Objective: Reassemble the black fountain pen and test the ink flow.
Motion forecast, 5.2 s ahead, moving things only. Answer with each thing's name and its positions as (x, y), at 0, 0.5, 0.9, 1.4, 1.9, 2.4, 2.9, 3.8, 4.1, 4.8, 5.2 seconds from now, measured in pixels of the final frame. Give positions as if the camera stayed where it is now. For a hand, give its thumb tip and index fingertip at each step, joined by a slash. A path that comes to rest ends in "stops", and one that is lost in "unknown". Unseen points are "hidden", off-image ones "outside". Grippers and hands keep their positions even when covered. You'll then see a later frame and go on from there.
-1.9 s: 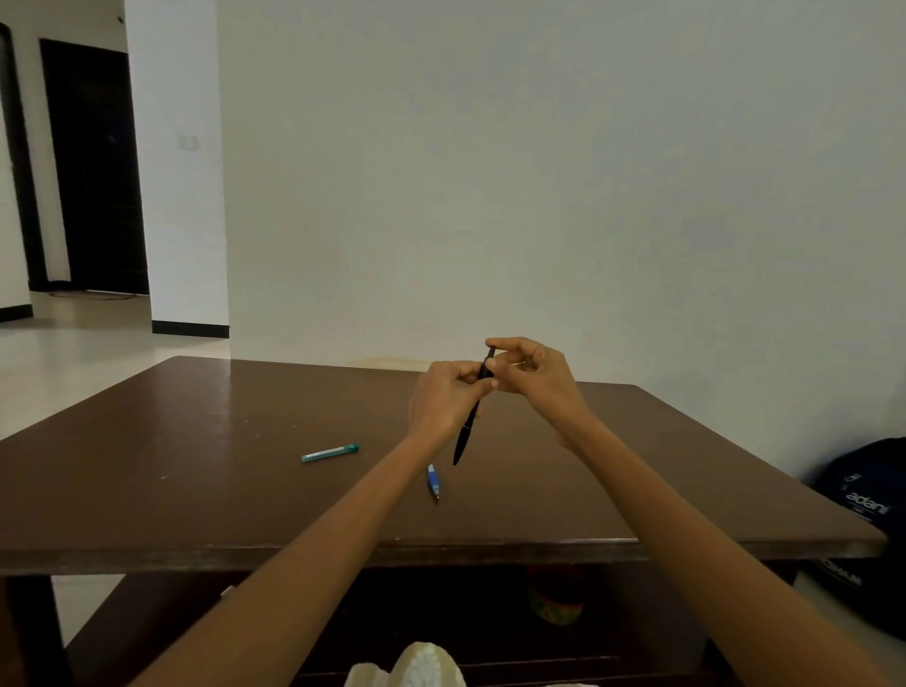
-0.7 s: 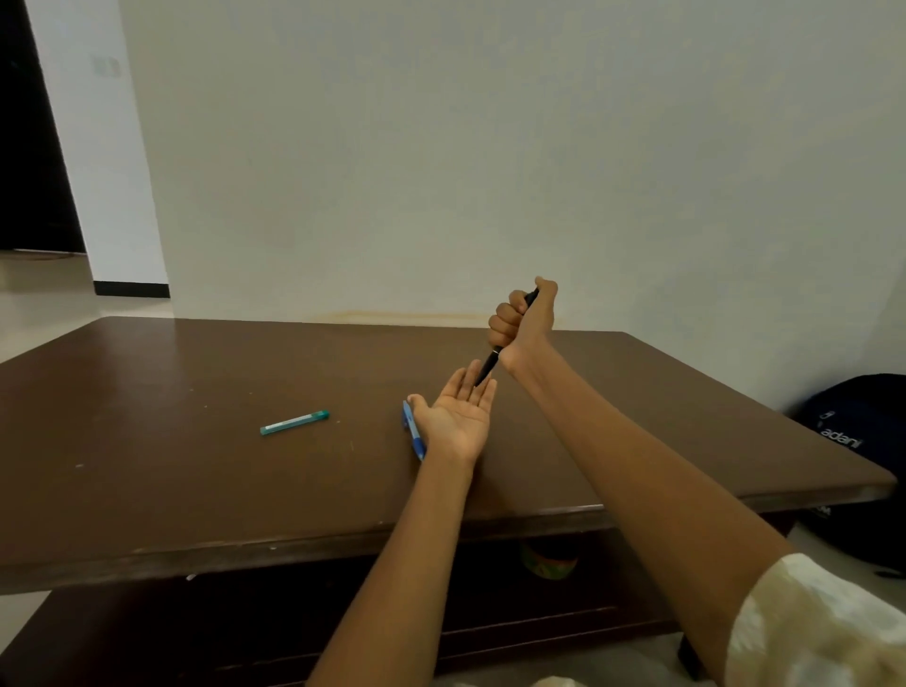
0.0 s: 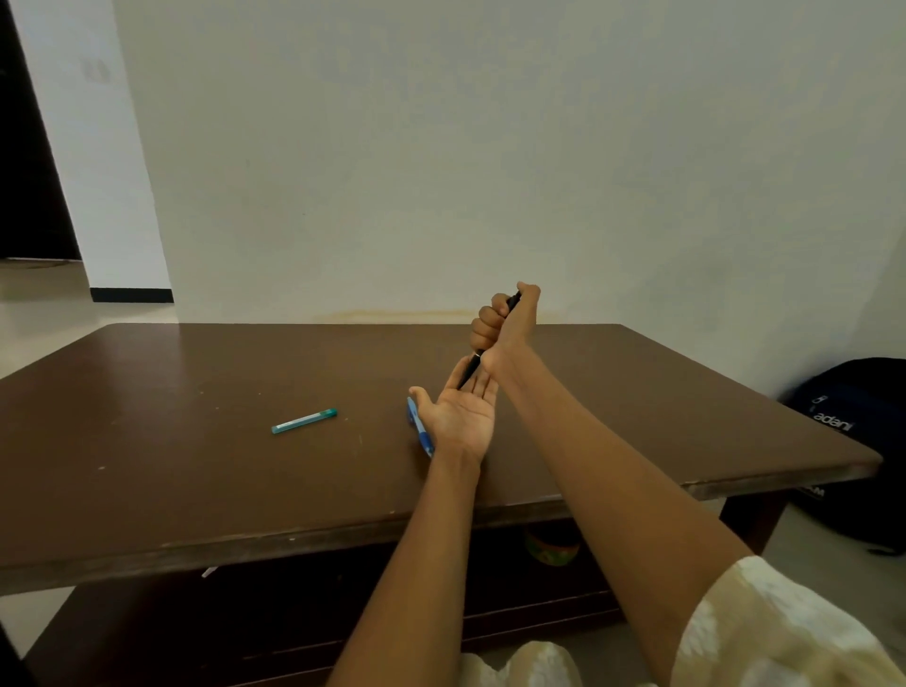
black pen: (490, 340) (486, 348) (494, 335) (495, 332) (496, 329) (493, 329) (492, 332) (494, 339) (494, 338) (496, 339) (509, 324)
right hand: (510, 288)/(508, 316) (507, 298)/(505, 324) (515, 283)/(512, 310) (511, 276)/(513, 304) (512, 272)/(516, 299) (511, 275)/(512, 303) (510, 274)/(509, 305) (512, 283)/(512, 312) (513, 283)/(513, 314) (514, 284)/(514, 313) (539, 271)/(511, 294)

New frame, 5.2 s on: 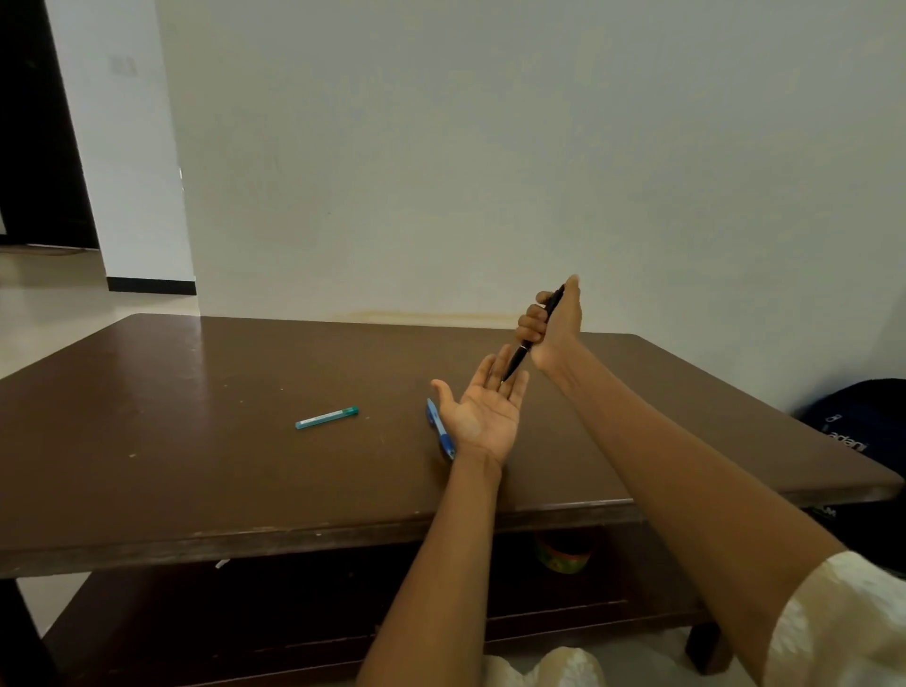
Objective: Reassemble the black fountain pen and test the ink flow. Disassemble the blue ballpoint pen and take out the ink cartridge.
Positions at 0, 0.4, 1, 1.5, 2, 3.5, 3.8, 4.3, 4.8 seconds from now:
black pen: (535, 331) (544, 376) (555, 417) stops
blue ballpoint pen: (440, 431) (440, 431) (440, 431) (440, 431) (440, 432) (401, 409) (394, 399) (375, 402) (376, 396)
left hand: (438, 374)/(500, 362) (457, 364)/(505, 365) (477, 365)/(511, 372) (500, 361)/(521, 369) (395, 398)/(410, 392) (414, 376)/(422, 373) (404, 364)/(411, 363) (385, 371)/(392, 368) (387, 364)/(393, 362)
right hand: (566, 280)/(538, 302) (530, 358)/(524, 358) (539, 401)/(541, 399) (537, 366)/(537, 388) (427, 414)/(446, 421) (416, 340)/(418, 353) (396, 323)/(405, 343) (383, 339)/(384, 348) (392, 332)/(384, 337)

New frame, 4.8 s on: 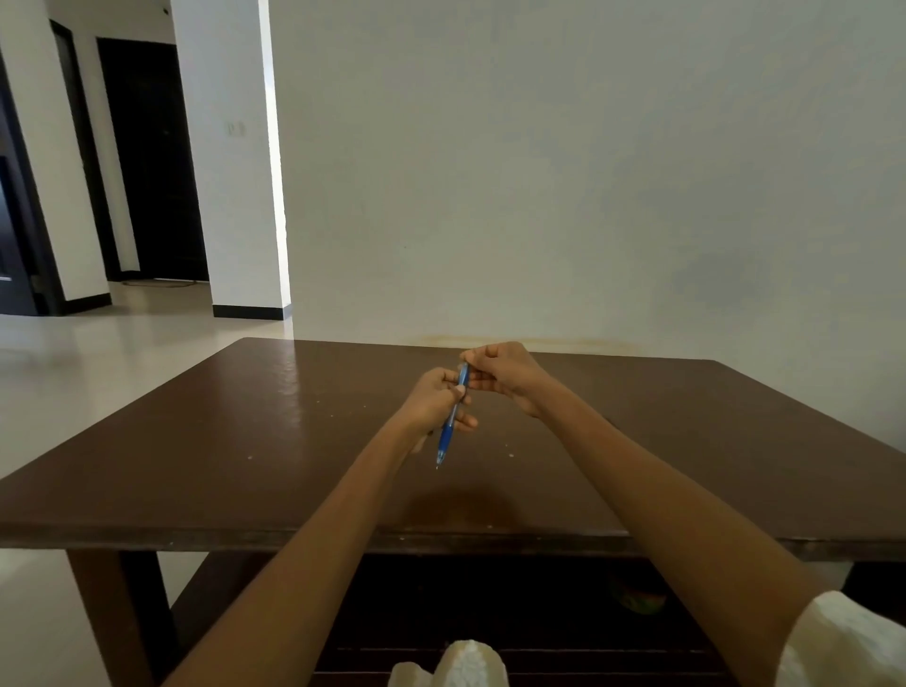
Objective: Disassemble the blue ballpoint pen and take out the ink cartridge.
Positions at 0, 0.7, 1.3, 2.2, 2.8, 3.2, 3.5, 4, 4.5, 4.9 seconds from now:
blue ballpoint pen: (452, 415) (448, 425) (439, 425) (462, 420) (445, 415) (436, 410) (433, 413) (444, 414) (521, 447) (524, 454)
left hand: (462, 385)/(468, 384) (452, 395)/(459, 388) (442, 393)/(449, 387) (476, 393)/(482, 387) (450, 389)/(455, 387) (436, 387)/(441, 380) (432, 390)/(439, 384) (443, 391)/(446, 386) (507, 417)/(523, 419) (448, 390)/(452, 380)
right hand: (467, 356)/(459, 361) (472, 412)/(468, 411) (477, 378)/(475, 380) (490, 363)/(483, 371) (497, 380)/(494, 384) (478, 394)/(476, 394) (480, 393)/(477, 394) (491, 379)/(490, 378) (513, 425)/(512, 430) (515, 440)/(516, 444)

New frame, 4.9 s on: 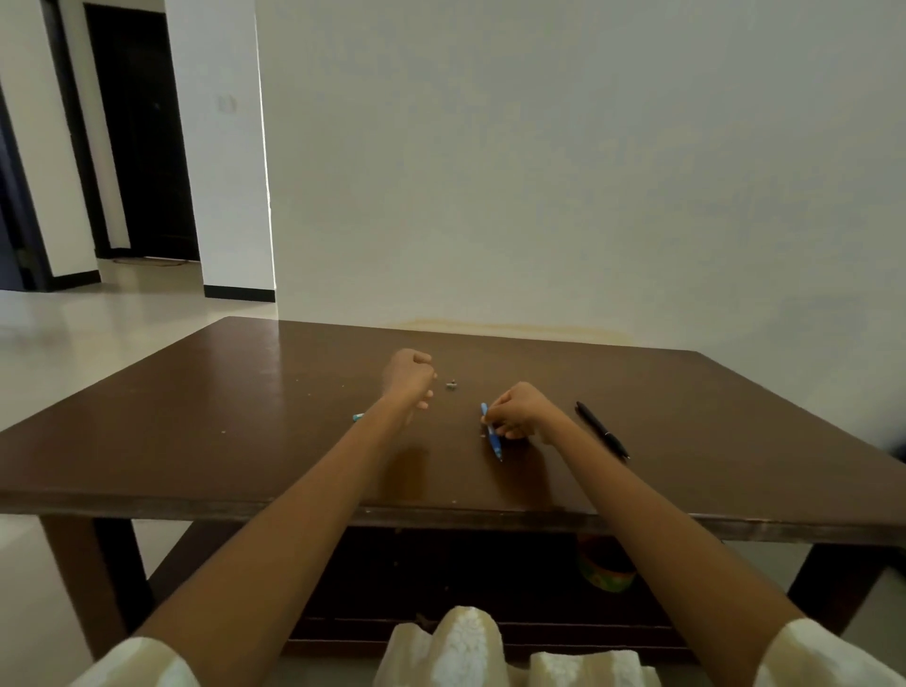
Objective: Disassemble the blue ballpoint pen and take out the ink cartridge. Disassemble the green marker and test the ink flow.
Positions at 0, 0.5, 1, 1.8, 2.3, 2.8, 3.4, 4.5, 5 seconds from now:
green marker: (360, 416) (380, 406) (357, 381) (331, 371) (315, 362) (352, 369) (359, 405) (346, 400) (346, 398)
green marker cap: (402, 408) (401, 409) (399, 382) (407, 365) hidden hidden hidden hidden hidden
left hand: (422, 369)/(427, 360) (397, 400)/(388, 400) (396, 387)/(403, 378) (377, 376)/(386, 370) (361, 367)/(367, 360) (390, 360)/(396, 350) (339, 398)/(391, 379) stops
right hand: (487, 420)/(489, 424) (459, 380)/(461, 381) (409, 379)/(408, 378) (409, 363)/(412, 369) (390, 400)/(398, 403) (402, 370)/(397, 383) (414, 407)/(409, 397) (406, 398)/(396, 387) (407, 393)/(396, 383)

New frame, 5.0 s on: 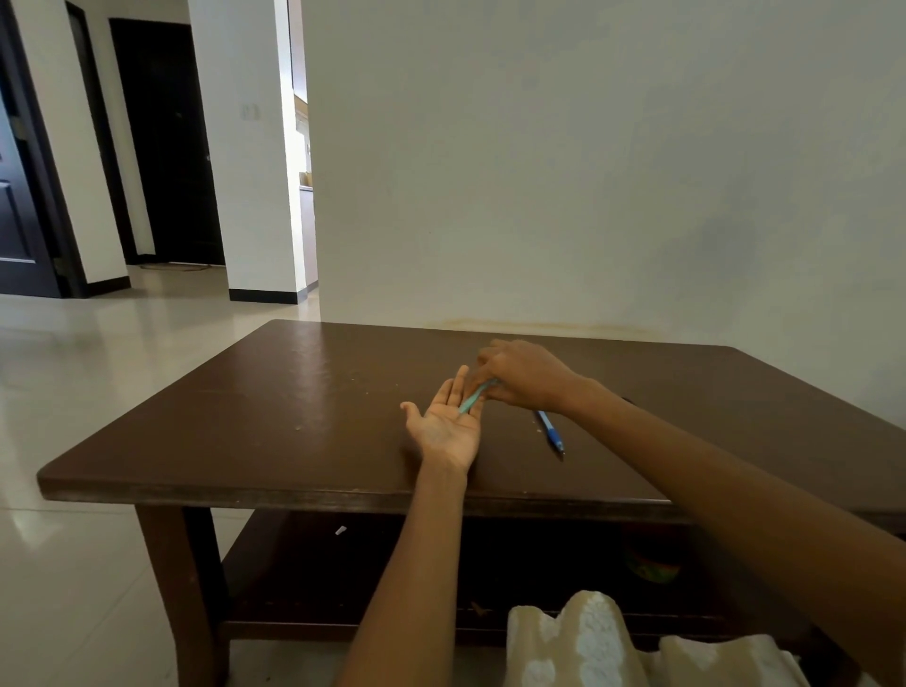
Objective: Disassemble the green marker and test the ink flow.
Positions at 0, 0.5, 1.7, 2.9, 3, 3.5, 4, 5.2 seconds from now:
green marker: (477, 397) (485, 401) (479, 370) (503, 383) (496, 381) (474, 377) (441, 375) (422, 357)
green marker cap: hidden hidden hidden hidden hidden (450, 408) (450, 408) (431, 349)
left hand: (410, 395)/(456, 381) (453, 397)/(456, 384) (468, 404)/(451, 379) (475, 412)/(466, 383) (457, 393)/(450, 377) (438, 421)/(452, 373) (441, 372)/(438, 363) (425, 356)/(428, 350)
right hand: (472, 392)/(460, 382) (490, 399)/(481, 391) (482, 366)/(470, 369) (507, 381)/(497, 379) (499, 381)/(490, 379) (478, 377)/(470, 375) (442, 372)/(439, 370) (441, 347)/(437, 341)

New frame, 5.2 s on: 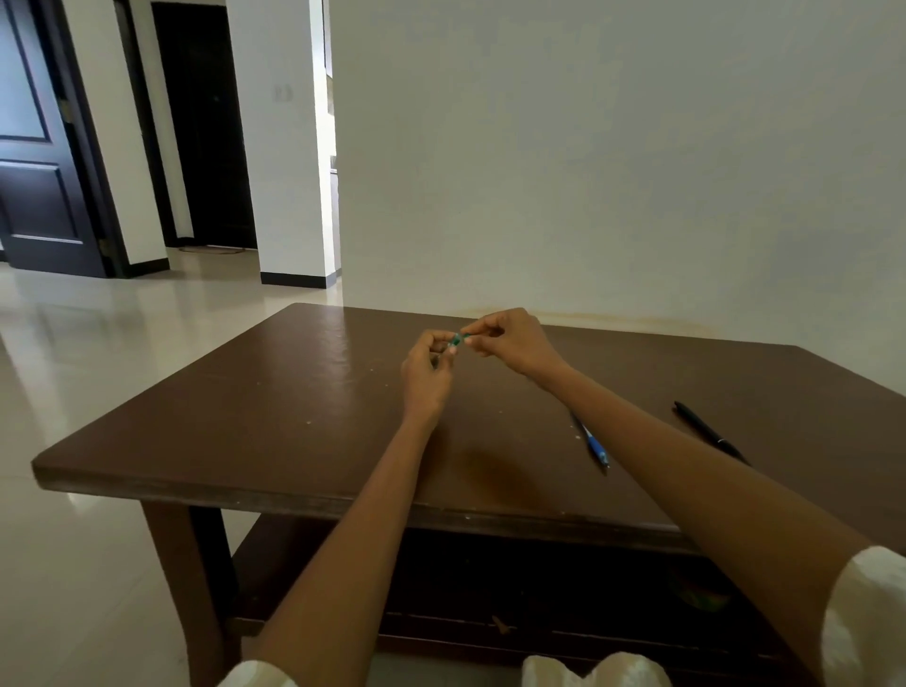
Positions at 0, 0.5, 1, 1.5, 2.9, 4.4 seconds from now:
green marker: (447, 348) (450, 350) (452, 352) (455, 347) (471, 402) (478, 416)
green marker cap: (457, 340) (459, 338) (460, 341) (463, 337) (472, 415) (480, 429)
left hand: (451, 347)/(454, 340) (452, 348)/(456, 340) (456, 353)/(461, 345) (457, 351)/(463, 343) (440, 354)/(451, 350) (470, 500)/(482, 482)
right hand: (469, 337)/(464, 330) (467, 330)/(463, 321) (470, 332)/(466, 326) (471, 333)/(466, 326) (474, 387)/(468, 383) (521, 472)/(482, 455)

